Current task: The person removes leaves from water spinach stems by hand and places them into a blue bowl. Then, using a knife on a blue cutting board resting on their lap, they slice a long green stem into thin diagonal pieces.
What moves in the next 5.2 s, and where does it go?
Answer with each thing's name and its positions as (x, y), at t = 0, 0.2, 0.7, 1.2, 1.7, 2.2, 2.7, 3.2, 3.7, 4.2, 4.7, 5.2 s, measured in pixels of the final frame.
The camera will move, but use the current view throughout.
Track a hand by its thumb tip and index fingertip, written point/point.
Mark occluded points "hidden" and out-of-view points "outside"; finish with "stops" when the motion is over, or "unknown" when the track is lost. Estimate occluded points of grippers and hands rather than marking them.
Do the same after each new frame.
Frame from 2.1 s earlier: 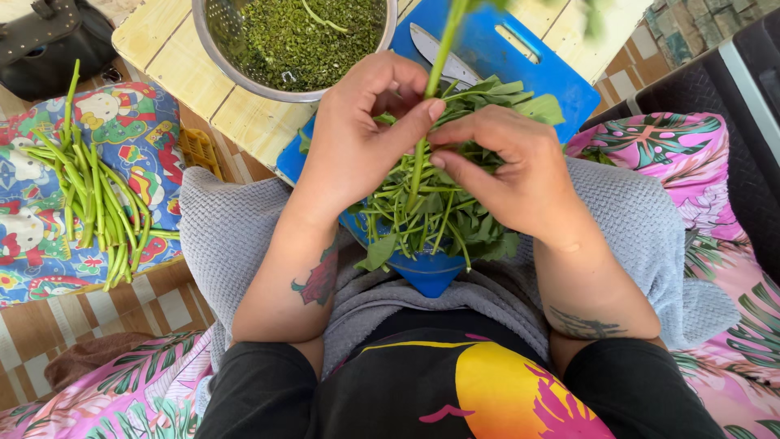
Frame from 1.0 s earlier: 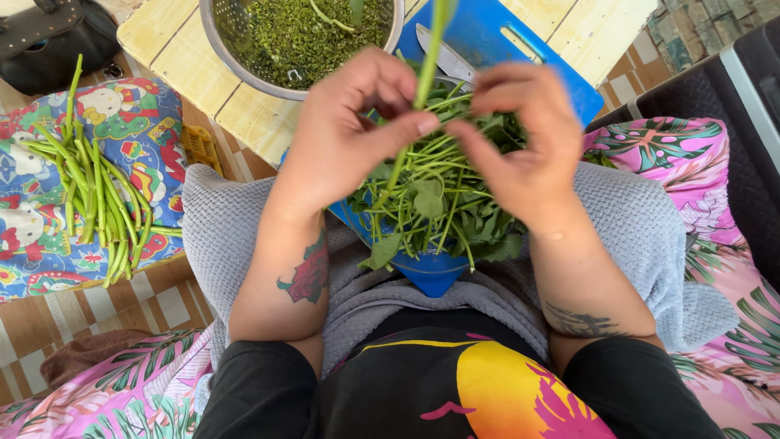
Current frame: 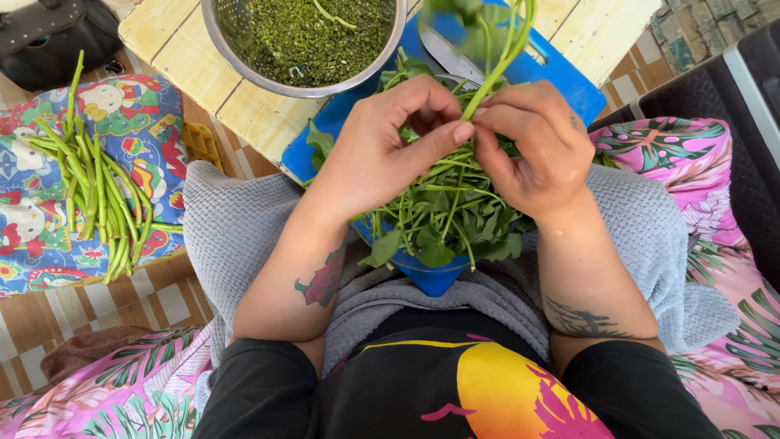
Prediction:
water spinach stalk: (470, 110) (479, 108) (435, 102) (449, 122) (439, 136) (436, 145) (398, 146) (435, 166) (433, 178) (427, 184) (430, 169) (425, 165)
left hand: (467, 134)/(454, 124) (475, 124)/(457, 118) (439, 86)/(439, 90) (453, 115)/(462, 99) (454, 120)/(439, 119) (457, 111)/(444, 116) (424, 91)/(416, 80) (461, 142)/(441, 132) (471, 146)/(466, 129) (472, 141)/(463, 136) (459, 125)/(456, 120) (453, 114)/(450, 113)
right hand: (470, 116)/(483, 111) (483, 112)/(500, 111) (440, 143)/(440, 128) (513, 73)/(525, 45) (465, 110)/(470, 101) (461, 114)/(474, 119) (435, 160)/(434, 137) (575, 108)/(570, 104) (493, 117)/(507, 108) (491, 134)/(504, 124) (476, 116)/(493, 113) (463, 126)/(472, 122)

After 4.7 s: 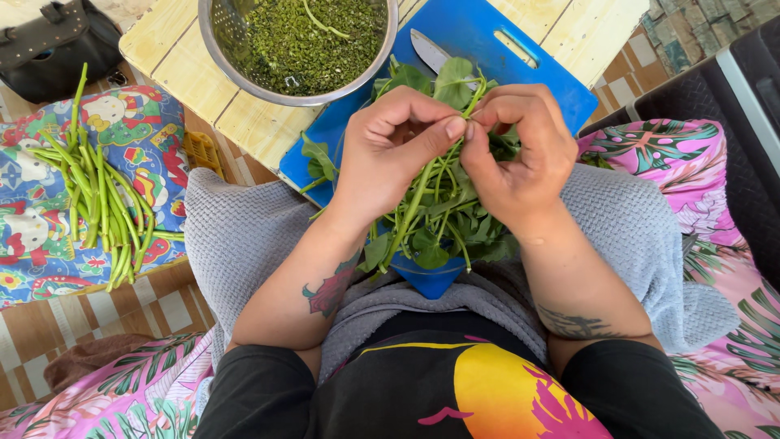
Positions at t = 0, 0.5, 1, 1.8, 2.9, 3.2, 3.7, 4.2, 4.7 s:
water spinach stalk: (427, 173) (421, 169) (390, 153) (415, 182) (408, 192) (370, 157) (213, 132) (86, 117) (89, 184)
left hand: (454, 129)/(451, 125) (448, 118)/(445, 117) (410, 93)/(423, 75) (446, 136)/(453, 124) (455, 134)/(460, 121) (363, 75)/(368, 56) (110, 47)/(105, 34) (77, 107)/(76, 68) (107, 190)/(74, 159)
right hand: (471, 120)/(487, 117) (458, 130)/(467, 126) (476, 116)/(471, 100) (483, 135)/(479, 106) (484, 107)/(480, 102) (459, 112)/(452, 82) (441, 187)/(417, 101) (421, 202)/(408, 153) (420, 211)/(404, 145)

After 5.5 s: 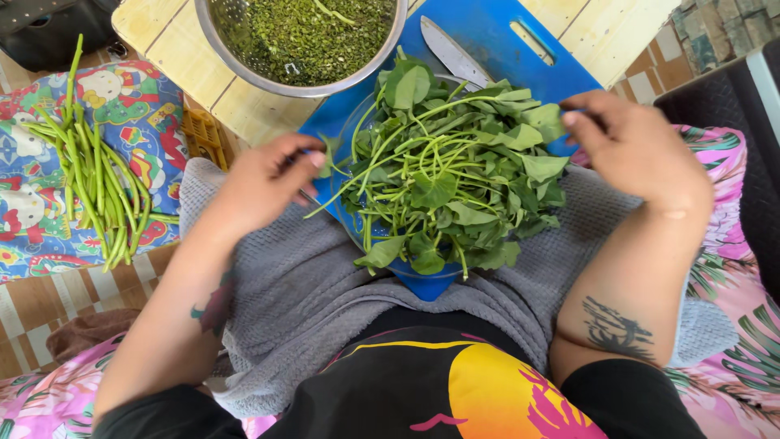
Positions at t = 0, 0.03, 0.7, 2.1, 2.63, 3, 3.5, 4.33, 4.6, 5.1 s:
clear bowl of green leaves: (441, 174) (441, 174) (444, 178) (526, 1) (516, 9) (517, 7) (521, 8) (504, 24) stops
black-handled kitchen knife: (464, 65) (464, 65) (464, 65) (464, 65) (464, 65) (464, 65) (464, 65) (464, 65) (514, 99) (515, 102)
left hand: (320, 162)/(324, 152) (325, 164)/(326, 152) (339, 183)/(349, 163) outside outside (464, 37)/(444, 4) (476, 25)/(473, 17) (549, 78)/(550, 46) (411, 67)/(405, 30) (339, 92)/(338, 74)
right hand: (569, 118)/(564, 107) (564, 121)/(559, 110) (539, 131)/(545, 137) (609, 87)/(592, 93) (572, 108)/(569, 93) (532, 120)/(536, 100) (525, 127)/(530, 103) (516, 141)/(523, 111) (517, 133)/(524, 103) (539, 134)/(529, 98)

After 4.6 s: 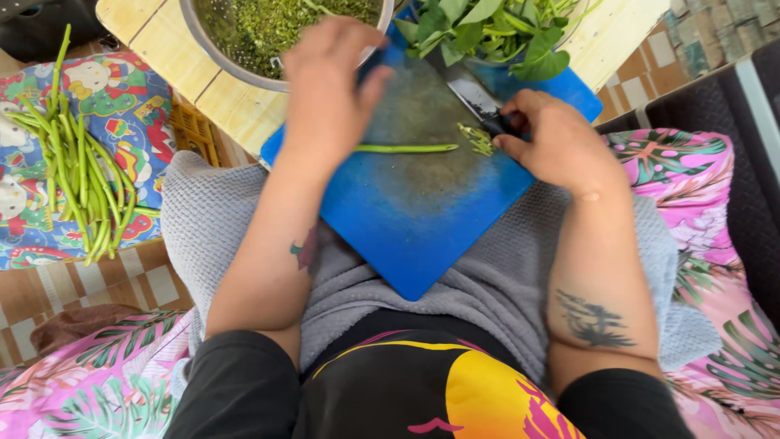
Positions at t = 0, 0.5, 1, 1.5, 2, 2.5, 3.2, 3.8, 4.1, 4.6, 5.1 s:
black-handled kitchen knife: (491, 113) (487, 118) (462, 137) (459, 135) (451, 134) (449, 139) (434, 142) (420, 139) (409, 127) (432, 138) (419, 138)
metal colander of chopped greens: (284, 24) (281, 31) (266, 43) (239, 42) stops
long bare green stem: (368, 149) (368, 149) (368, 149) (368, 149) (356, 147) (347, 144) (353, 141) stops
left hand: (387, 78)/(379, 42) (316, 101)/(314, 83) (245, 120)/(233, 95) (219, 107)/(210, 77) (425, 162)/(435, 147) (415, 159)/(424, 153) (424, 165)/(428, 155) stops
right hand: (498, 144)/(506, 114) (520, 146)/(510, 109) (500, 174)/(502, 153) (493, 162)/(492, 149) (487, 164)/(486, 151) (481, 176)/(485, 159) (471, 185)/(478, 165) (459, 179)/(464, 163) (445, 169)/(452, 154) (477, 178)/(478, 166) (459, 176)/(466, 165)

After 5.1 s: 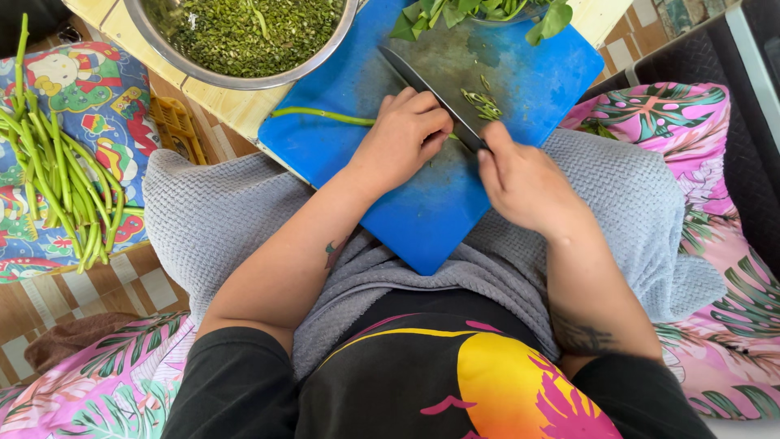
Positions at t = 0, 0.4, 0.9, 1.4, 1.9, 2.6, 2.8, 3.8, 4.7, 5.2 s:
black-handled kitchen knife: (451, 119) (451, 120) (467, 129) (438, 111) (467, 128) (437, 108) (434, 105) (455, 121) (458, 124) (444, 114)
right hand: (480, 155)/(486, 142) (483, 157)/(491, 146) (500, 161)/(503, 150) (470, 145)/(479, 134) (503, 161)/(506, 152) (469, 149)/(479, 138) (465, 147)/(475, 134) (487, 158)/(493, 148) (492, 156)/(497, 147) (479, 151)/(487, 141)

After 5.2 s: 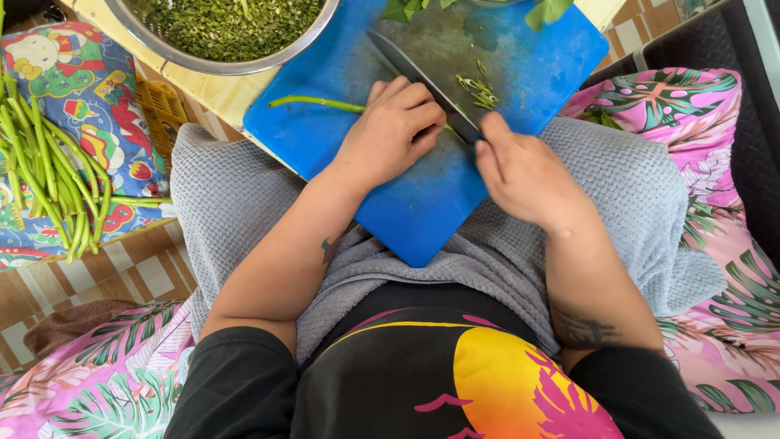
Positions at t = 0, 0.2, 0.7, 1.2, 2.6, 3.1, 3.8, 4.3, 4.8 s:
black-handled kitchen knife: (442, 107) (431, 99) (457, 115) (447, 109) (433, 102) (464, 117) (439, 105) (457, 117) (453, 115)
right hand: (478, 146)/(487, 135) (467, 139)/(478, 128) (494, 151)/(500, 142) (479, 150)/(489, 139) (467, 140)/(478, 129) (497, 150)/(504, 144) (474, 137)/(482, 132) (492, 145)/(500, 142) (486, 145)/(497, 142)

